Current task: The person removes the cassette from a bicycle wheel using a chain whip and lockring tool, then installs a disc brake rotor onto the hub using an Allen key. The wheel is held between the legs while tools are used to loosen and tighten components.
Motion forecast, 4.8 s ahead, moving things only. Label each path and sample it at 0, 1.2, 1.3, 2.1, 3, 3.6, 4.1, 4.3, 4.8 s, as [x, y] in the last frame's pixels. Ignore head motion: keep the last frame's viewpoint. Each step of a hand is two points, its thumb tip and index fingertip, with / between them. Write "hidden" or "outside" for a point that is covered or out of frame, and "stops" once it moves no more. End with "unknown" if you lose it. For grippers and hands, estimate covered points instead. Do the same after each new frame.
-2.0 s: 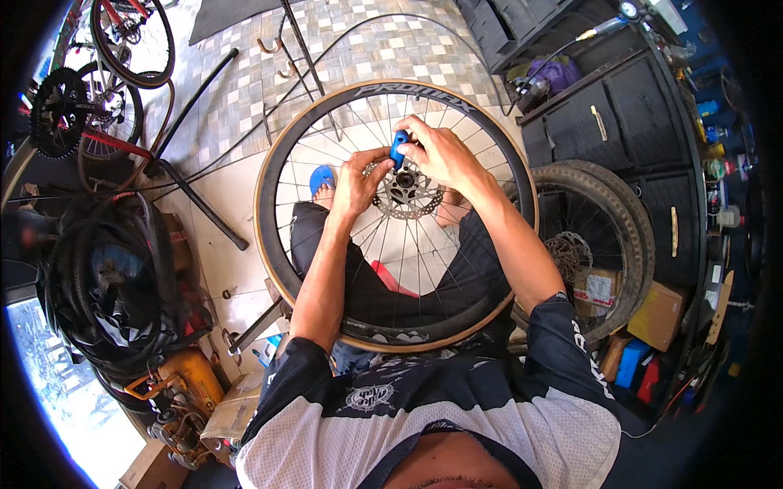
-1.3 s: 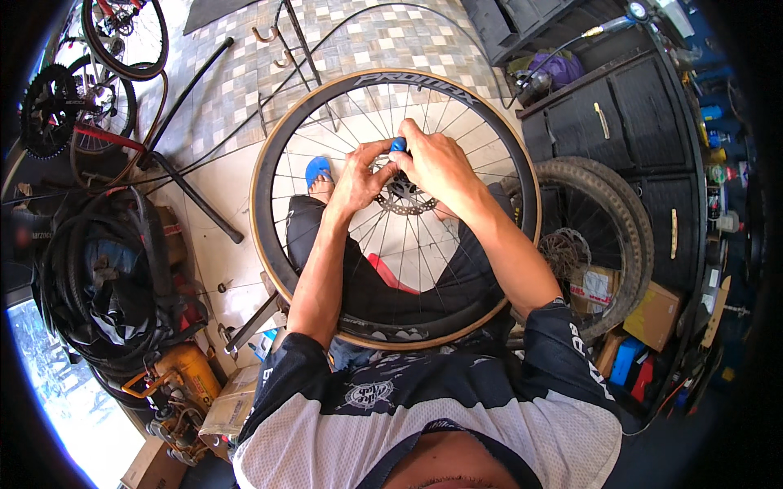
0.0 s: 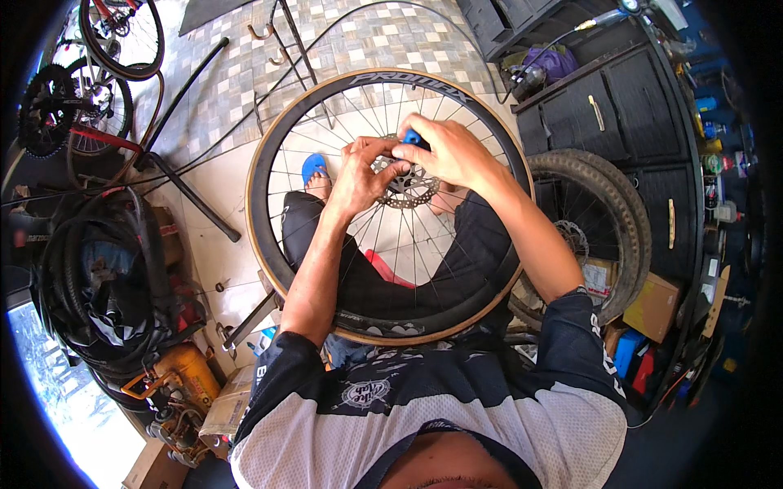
blue T-handle Allen key: [412, 138] [407, 157] [406, 157] [432, 124] [418, 137] stops
left hand: [406, 171]/[399, 149] [394, 176]/[401, 155] [396, 177]/[401, 154] [379, 142]/[377, 130] [402, 146]/[401, 138] [369, 132]/[373, 129] [369, 133]/[371, 131] [376, 136]/[378, 133] [362, 138]/[363, 134]
right hand: [398, 150]/[407, 133] [392, 162]/[417, 155] [393, 163]/[417, 153] [421, 125]/[434, 114] [406, 147]/[428, 137] [414, 150]/[418, 138] [404, 152]/[419, 138] [401, 148]/[417, 137] [402, 153]/[414, 145]

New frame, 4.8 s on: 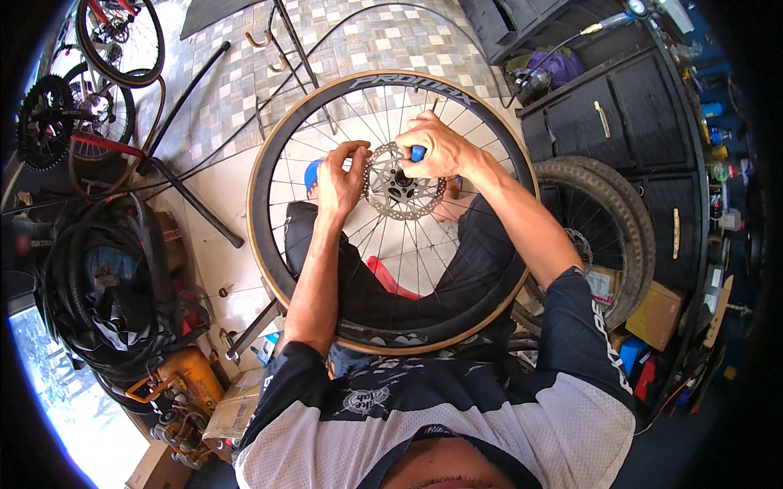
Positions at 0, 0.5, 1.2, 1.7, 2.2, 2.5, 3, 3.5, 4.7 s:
blue T-handle Allen key: [417, 153] [416, 141] [410, 142] [409, 143] [407, 129] [402, 157] [393, 161] [398, 162] [424, 159]
left hand: [363, 149]/[364, 145] [355, 149]/[356, 145] [339, 145]/[339, 141] [343, 145]/[345, 141] [343, 152]/[345, 149] [354, 151]/[355, 147] [375, 162]/[379, 159] [359, 149]/[363, 149] [374, 158]/[367, 159]
right hand: [403, 164]/[415, 156] [397, 147]/[420, 134] [400, 151]/[420, 140] [393, 157]/[412, 148] [390, 136]/[413, 134] [383, 165]/[409, 158] [386, 172]/[404, 156] [383, 166]/[402, 160] [408, 164]/[428, 153]

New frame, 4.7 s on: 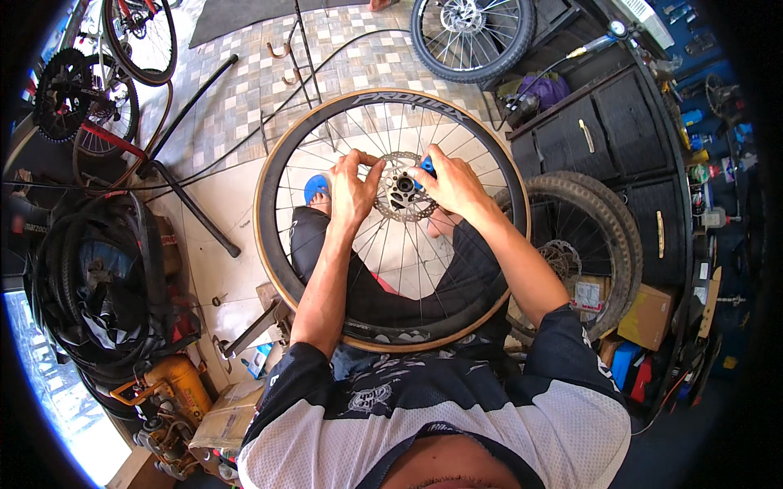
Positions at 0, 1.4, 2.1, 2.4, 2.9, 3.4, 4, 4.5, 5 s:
blue T-handle Allen key: [426, 167] [427, 177] [408, 128] [397, 135] [398, 130] [408, 147] [405, 147] [390, 149] [402, 135]
left hand: [380, 165]/[373, 166] [376, 160]/[370, 166] [401, 172]/[402, 151] [399, 165]/[397, 158] stops
right hand: [411, 171]/[429, 162] [409, 183]/[425, 175] [412, 125]/[409, 119] [400, 134]/[399, 129] [399, 144]/[404, 119] [412, 151]/[398, 134] [404, 132]/[402, 124] [404, 153]/[379, 145] [415, 146]/[407, 129]

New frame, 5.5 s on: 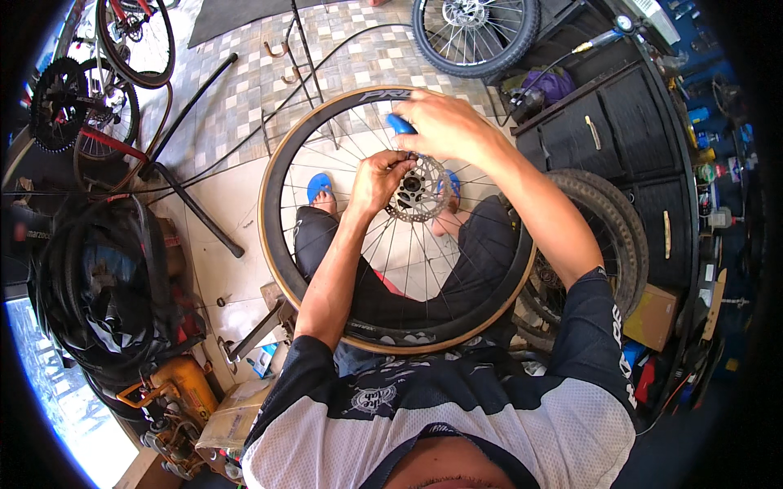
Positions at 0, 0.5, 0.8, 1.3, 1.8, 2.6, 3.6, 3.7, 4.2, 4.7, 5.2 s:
blue T-handle Allen key: [403, 126] [406, 135] [405, 132] [403, 134] [404, 143] [414, 145] [440, 165] [421, 167] [434, 143] [428, 159] [428, 145]
left hand: [411, 165]/[408, 160] [408, 162]/[404, 157] [412, 161]/[408, 156] [402, 163]/[400, 153] [410, 159]/[405, 147] [412, 166]/[409, 164] [430, 182]/[429, 178] [421, 182]/[420, 177] [421, 178]/[421, 175] [427, 180]/[425, 177] [428, 178]/[425, 178]
right hand: [404, 137]/[400, 121] [418, 141]/[420, 125] [424, 149]/[403, 139] [380, 178]/[403, 156] [398, 156]/[401, 132] [417, 151]/[406, 129] [421, 148]/[420, 137] [401, 192]/[411, 163] [408, 176]/[440, 152] [407, 184]/[427, 158] [418, 166]/[448, 145]

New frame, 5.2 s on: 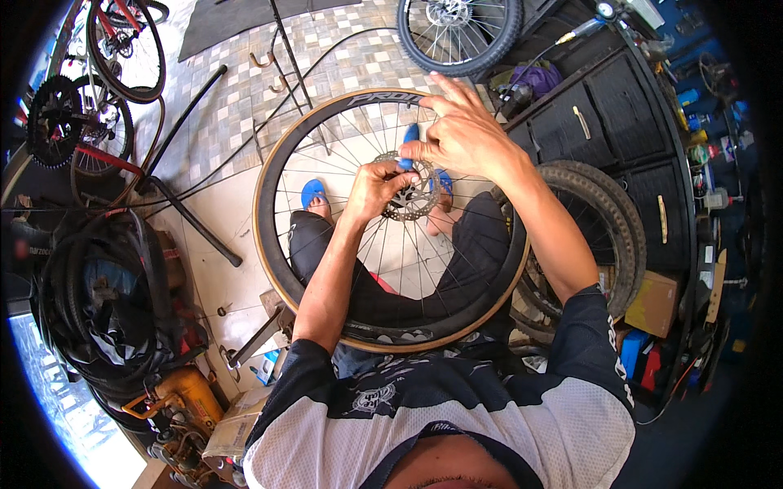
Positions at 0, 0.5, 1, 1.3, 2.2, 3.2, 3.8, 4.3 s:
blue T-handle Allen key: [410, 145] [414, 127] [412, 131] [406, 133] [401, 145] [419, 143] [404, 132] [415, 143]
left hand: [413, 178]/[411, 178] [415, 168]/[417, 160] [418, 168]/[418, 162] [416, 168]/[417, 164] [416, 168]/[412, 165] [415, 163]/[417, 157] [406, 161]/[408, 156] [417, 168]/[412, 159]
right hand: [399, 166]/[429, 144] [416, 142]/[413, 116] [415, 144]/[412, 121] [415, 149]/[411, 135] [414, 150]/[413, 140] [431, 140]/[418, 132] [411, 188]/[425, 162] [396, 160]/[417, 129]

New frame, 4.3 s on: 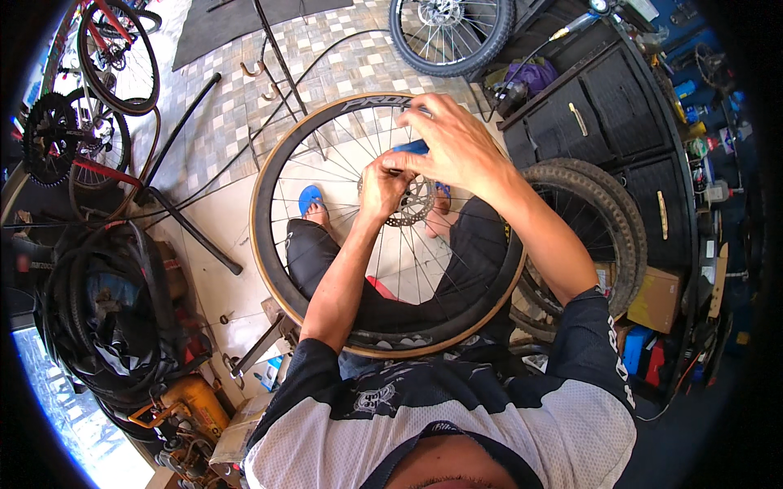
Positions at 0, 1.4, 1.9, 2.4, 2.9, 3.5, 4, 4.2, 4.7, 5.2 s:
blue T-handle Allen key: [410, 148] [396, 132] [397, 131] [393, 134] [402, 136] [393, 149] [393, 135] [388, 148] [392, 160] [393, 166]
left hand: [413, 172]/[408, 163] [397, 162]/[403, 157] [399, 163]/[401, 158] [401, 165]/[395, 159] [397, 163]/[400, 160] [400, 163]/[401, 157] [406, 164]/[399, 156] [399, 167]/[401, 157] [381, 177]/[392, 172] [387, 182]/[387, 176]
right hand: [390, 166]/[411, 134] [410, 141]/[404, 119] [407, 134]/[411, 110] [380, 158]/[390, 126] [410, 131]/[400, 107] [410, 151]/[396, 130] [395, 147]/[411, 134] [403, 153]/[395, 143] [405, 155]/[384, 149] [395, 154]/[378, 145]

